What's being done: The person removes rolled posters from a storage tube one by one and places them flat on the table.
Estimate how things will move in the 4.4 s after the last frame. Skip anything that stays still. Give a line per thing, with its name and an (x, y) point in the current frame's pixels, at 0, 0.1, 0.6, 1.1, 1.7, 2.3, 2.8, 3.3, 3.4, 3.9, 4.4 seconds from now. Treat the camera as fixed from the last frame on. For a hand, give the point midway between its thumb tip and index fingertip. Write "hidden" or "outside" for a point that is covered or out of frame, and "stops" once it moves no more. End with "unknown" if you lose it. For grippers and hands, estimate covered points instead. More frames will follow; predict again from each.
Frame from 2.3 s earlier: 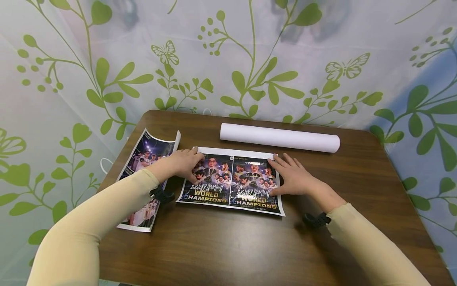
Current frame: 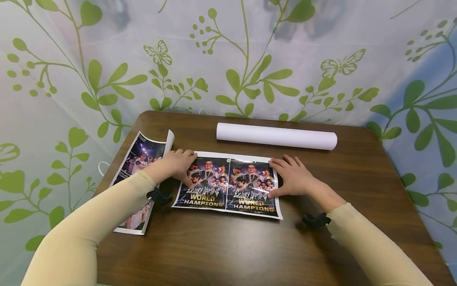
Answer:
left hand: (198, 170) (198, 171) (198, 171) (198, 171) (198, 171) (198, 170) (200, 170) (198, 170) (199, 170) (198, 168) (204, 154)

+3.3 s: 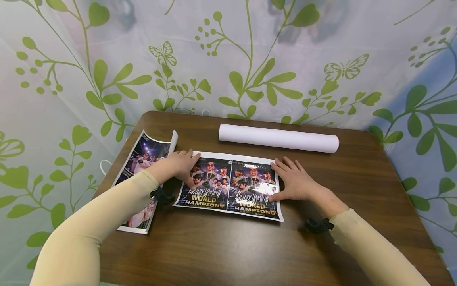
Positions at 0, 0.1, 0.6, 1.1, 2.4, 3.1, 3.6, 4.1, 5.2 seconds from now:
left hand: (201, 170) (201, 171) (200, 168) (206, 154) (222, 120) (223, 127) (224, 129) stops
right hand: (273, 181) (273, 181) (275, 178) (289, 163) (301, 138) stops

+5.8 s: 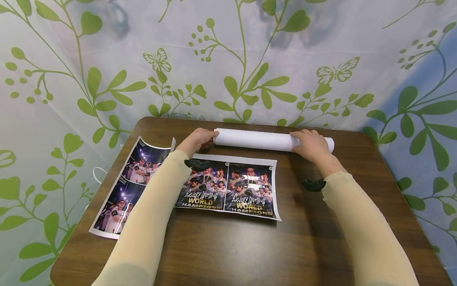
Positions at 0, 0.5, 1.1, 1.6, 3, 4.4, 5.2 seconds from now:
left hand: (220, 134) (219, 134) (216, 133) (216, 134) (212, 132) (204, 134) (200, 130)

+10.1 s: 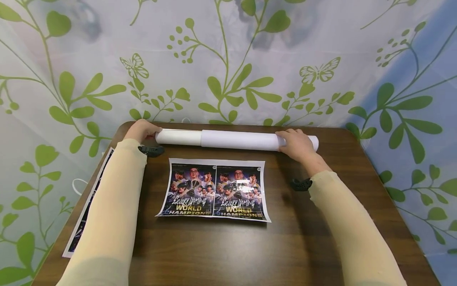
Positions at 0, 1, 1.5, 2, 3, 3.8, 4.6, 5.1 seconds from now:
rolled poster with glossy white back: (179, 137) (175, 137) (171, 137) (170, 138) (166, 139) stops
left hand: (160, 132) (153, 132) (145, 134) (143, 133) (136, 135) (137, 133) (132, 134) (128, 134)

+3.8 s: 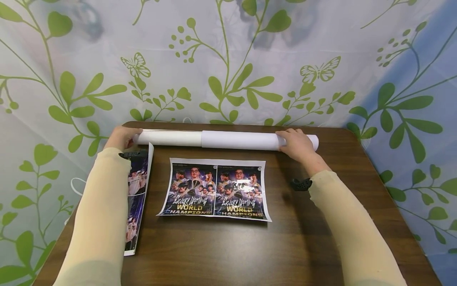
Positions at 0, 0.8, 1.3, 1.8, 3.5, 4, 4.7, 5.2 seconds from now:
rolled poster with glossy white back: (169, 137) (167, 138) (165, 137) (161, 138) hidden (140, 128) (160, 111) (198, 95)
left hand: (139, 132) (133, 133) (130, 132) (119, 134) unknown
right hand: (282, 140) (282, 140) (282, 140) (281, 140) (281, 139) (281, 139) (274, 124) (288, 118)

